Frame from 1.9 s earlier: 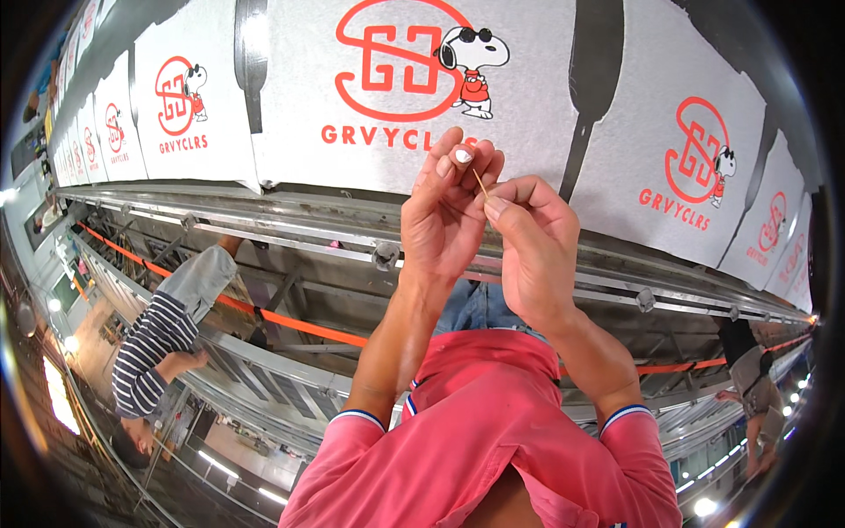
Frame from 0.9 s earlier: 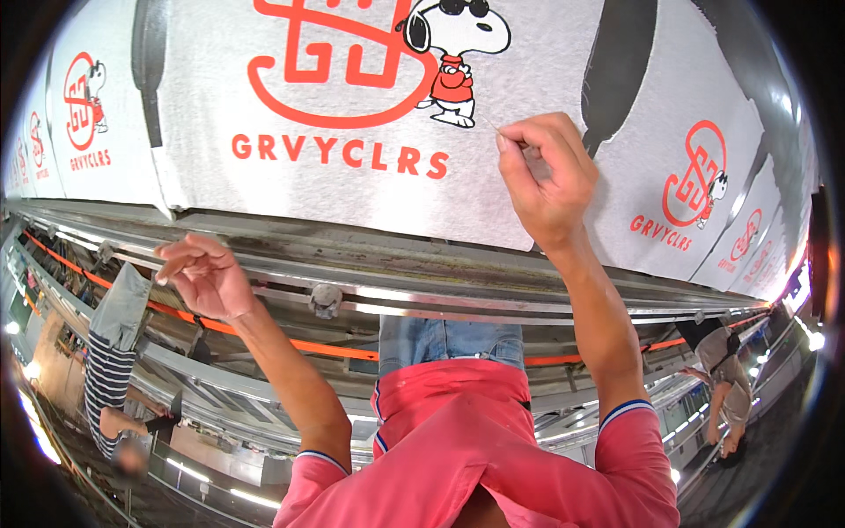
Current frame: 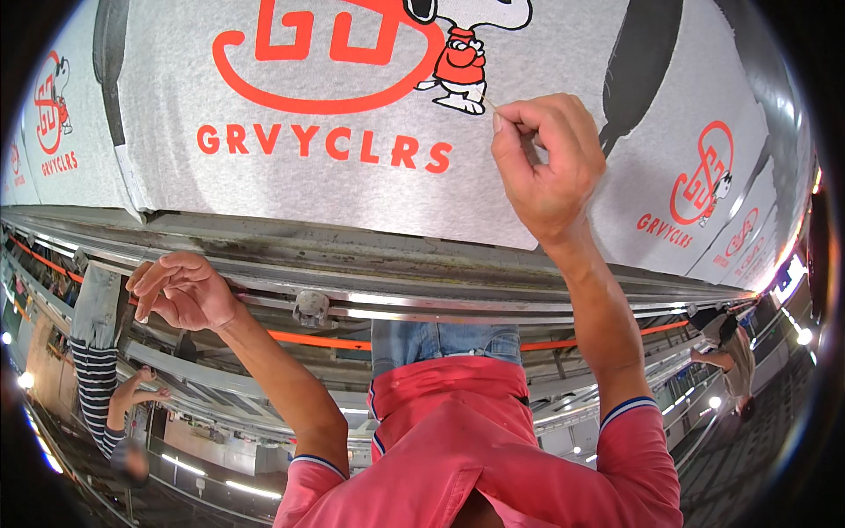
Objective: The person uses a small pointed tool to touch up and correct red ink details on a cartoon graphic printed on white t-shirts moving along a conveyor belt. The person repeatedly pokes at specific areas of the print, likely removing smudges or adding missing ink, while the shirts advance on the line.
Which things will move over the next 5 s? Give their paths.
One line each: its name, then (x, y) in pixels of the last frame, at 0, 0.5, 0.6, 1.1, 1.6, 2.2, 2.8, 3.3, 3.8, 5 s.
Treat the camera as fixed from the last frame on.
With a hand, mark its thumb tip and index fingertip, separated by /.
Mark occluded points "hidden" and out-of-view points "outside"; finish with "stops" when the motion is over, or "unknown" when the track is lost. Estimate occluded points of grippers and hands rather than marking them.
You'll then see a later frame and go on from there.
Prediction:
thin wooden toothpick: (491, 107) (509, 121) hidden hidden hidden hidden (686, 218) (687, 215) (688, 213) hidden
left hand: (143, 303)/(133, 292) (145, 305)/(132, 292) (144, 305)/(132, 293) (144, 305)/(132, 288) (144, 295)/(131, 287) (445, 383)/(441, 380) (527, 332)/(525, 314) (504, 366)/(505, 381) (508, 362)/(515, 364) (522, 362)/(526, 366)
right hand: (509, 121)/(514, 122) (518, 132)/(526, 130) (510, 141)/(514, 140) (491, 134)/(496, 132) (543, 146)/(554, 142) (678, 257)/(686, 258) (686, 222)/(695, 224) stops

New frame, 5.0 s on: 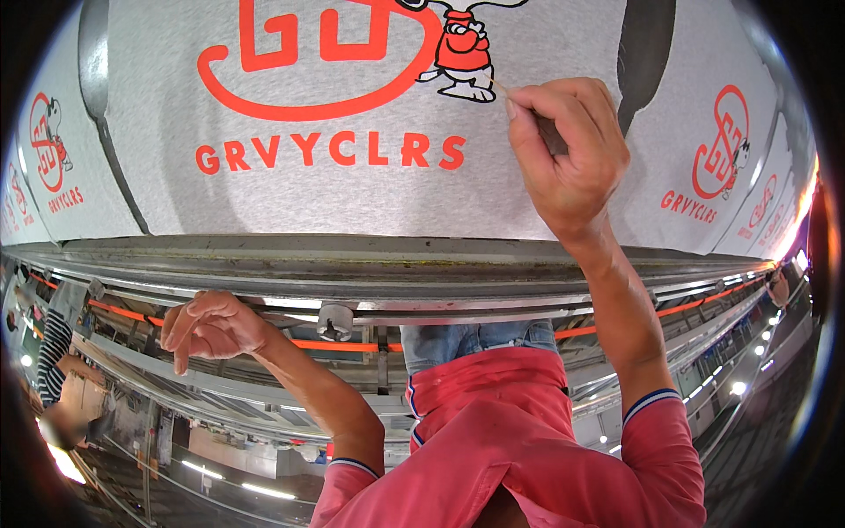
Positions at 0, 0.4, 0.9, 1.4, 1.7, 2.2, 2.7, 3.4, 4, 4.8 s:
thin wooden toothpick: hidden (499, 88) (670, 173) (724, 219) (717, 195) (715, 189) (715, 188) (715, 187) (715, 189) (748, 254)
left hand: (170, 344)/(166, 348) (169, 344)/(165, 348) (202, 384)/(185, 378) (575, 347)/(577, 333) (562, 328)/(564, 315) (557, 335)/(572, 325) (549, 338)/(567, 327) (559, 337)/(570, 328) (555, 338)/(564, 330) (725, 264)/(729, 251)

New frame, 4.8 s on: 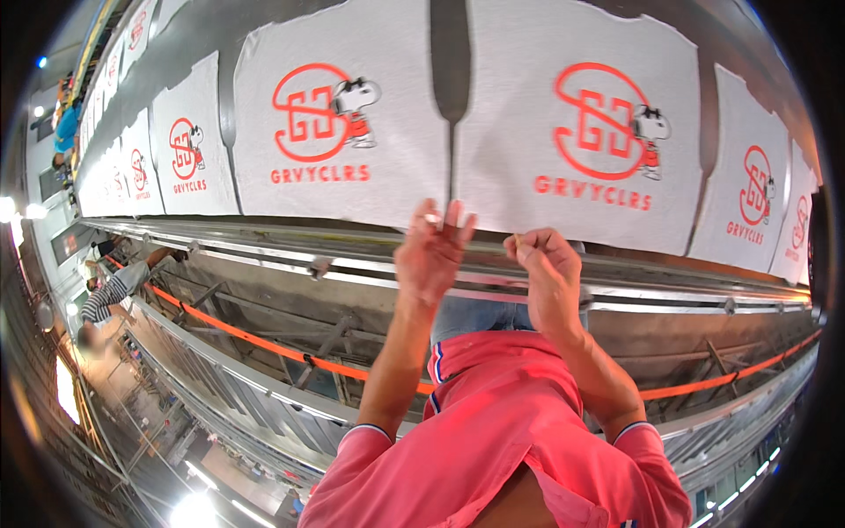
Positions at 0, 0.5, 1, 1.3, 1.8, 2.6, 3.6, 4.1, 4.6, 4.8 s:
thin wooden toothpick: (556, 203) (669, 257) (678, 250) (673, 253) (651, 176) (638, 165) (639, 168) (646, 169) (708, 270) (722, 314)
left hand: (419, 221)/(425, 202) (644, 231)/(647, 218) (654, 226)/(655, 210) (649, 230)/(648, 214) (413, 293)/(409, 287) (375, 321)/(380, 326) (377, 322)/(379, 331) (375, 316)/(373, 318) (604, 280)/(626, 260) (697, 308)/(709, 294)
right hand: (524, 247)/(521, 243) (675, 269)/(673, 268) (685, 256)/(679, 253) (681, 257)/(673, 255) (658, 185)/(662, 183) (645, 176)/(648, 176) (646, 176)/(650, 175) (651, 176)/(655, 173) (710, 275)/(708, 271) (711, 319)/(708, 319)

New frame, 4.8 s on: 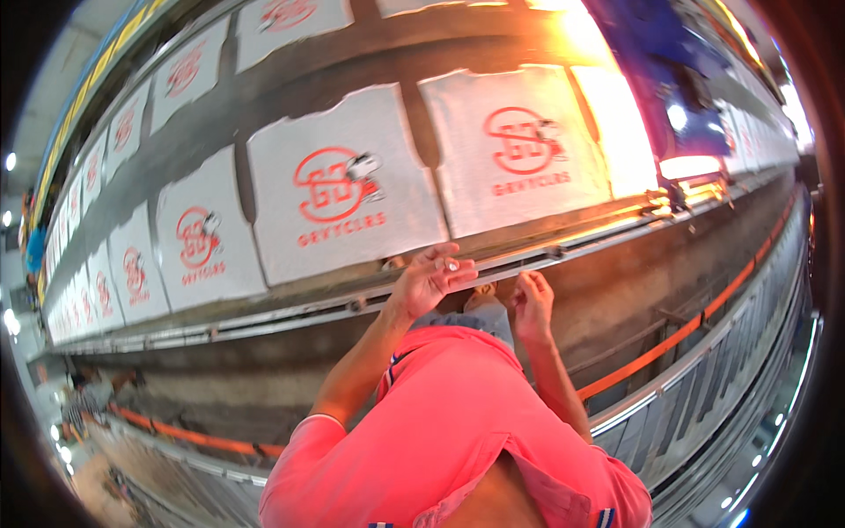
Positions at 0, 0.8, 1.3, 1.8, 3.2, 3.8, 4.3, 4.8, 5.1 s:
thin wooden toothpick: (540, 266) (678, 345) (691, 289) hidden hidden hidden hidden (726, 213) (723, 209)
left hand: (442, 262)/(453, 247) (678, 308)/(683, 304) (721, 257)/(726, 253) (719, 209)/(721, 196) (731, 219)/(731, 205) (721, 224)/(720, 206) (719, 210)/(717, 203) (711, 208)/(710, 199) (705, 199)/(705, 192)
right hand: (526, 276)/(522, 277) (676, 346)/(673, 345) (692, 290)/(688, 292) (732, 223)/(727, 221) (734, 204)/(733, 207) (734, 200)/(733, 201) (734, 213)/(732, 213) (728, 212)/(728, 213) (725, 212)/(724, 212)

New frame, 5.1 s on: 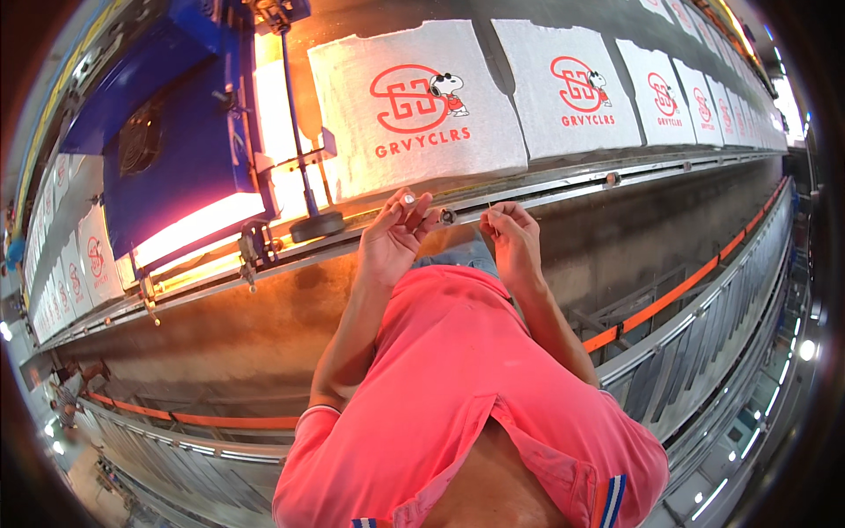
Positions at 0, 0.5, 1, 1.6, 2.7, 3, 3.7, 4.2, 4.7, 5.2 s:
thin wooden toothpick: (490, 209) (501, 159) (491, 161) (494, 139) (443, 126) (360, 153) (310, 223) (292, 173) stops
left hand: (394, 205)/(404, 190) (462, 145)/(470, 138) (461, 143)/(464, 139) (455, 114)/(458, 106) (416, 113)/(423, 106) (336, 144)/(351, 134) (230, 241)/(229, 230) (194, 299)/(192, 300) stops
right hand: (496, 213)/(495, 213) (509, 165)/(508, 164) (500, 160)/(498, 158) (503, 148)/(500, 146) (456, 136)/(453, 134) (371, 161)/(370, 163) (316, 224)/(317, 226) (300, 175)/(297, 172) stops

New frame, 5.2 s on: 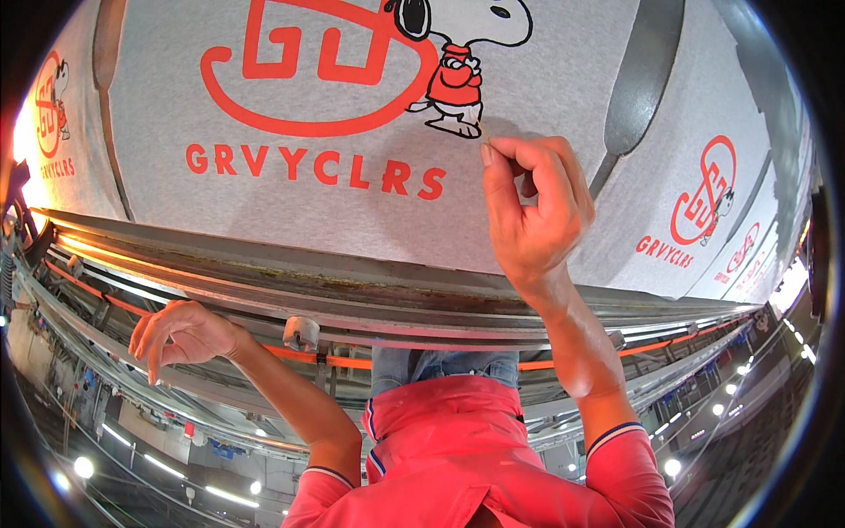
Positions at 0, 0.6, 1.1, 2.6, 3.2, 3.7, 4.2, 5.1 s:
thin wooden toothpick: (483, 136) (485, 136) (486, 133) (693, 237) (693, 235) (694, 235) (694, 238) (726, 299)
left hand: (145, 358)/(138, 356) (147, 366)/(143, 370) (143, 360)/(137, 358) (506, 376)/(529, 365) (522, 376)/(544, 364) (523, 381)/(545, 367) (515, 380)/(538, 373) (706, 339)/(717, 330)
right hand: (491, 154)/(503, 154) (492, 154)/(504, 154) (492, 153)/(504, 156) (691, 244)/(699, 245) (691, 243)/(700, 244) (691, 242)/(699, 243) (692, 244)/(701, 245) (723, 304)/(727, 303)

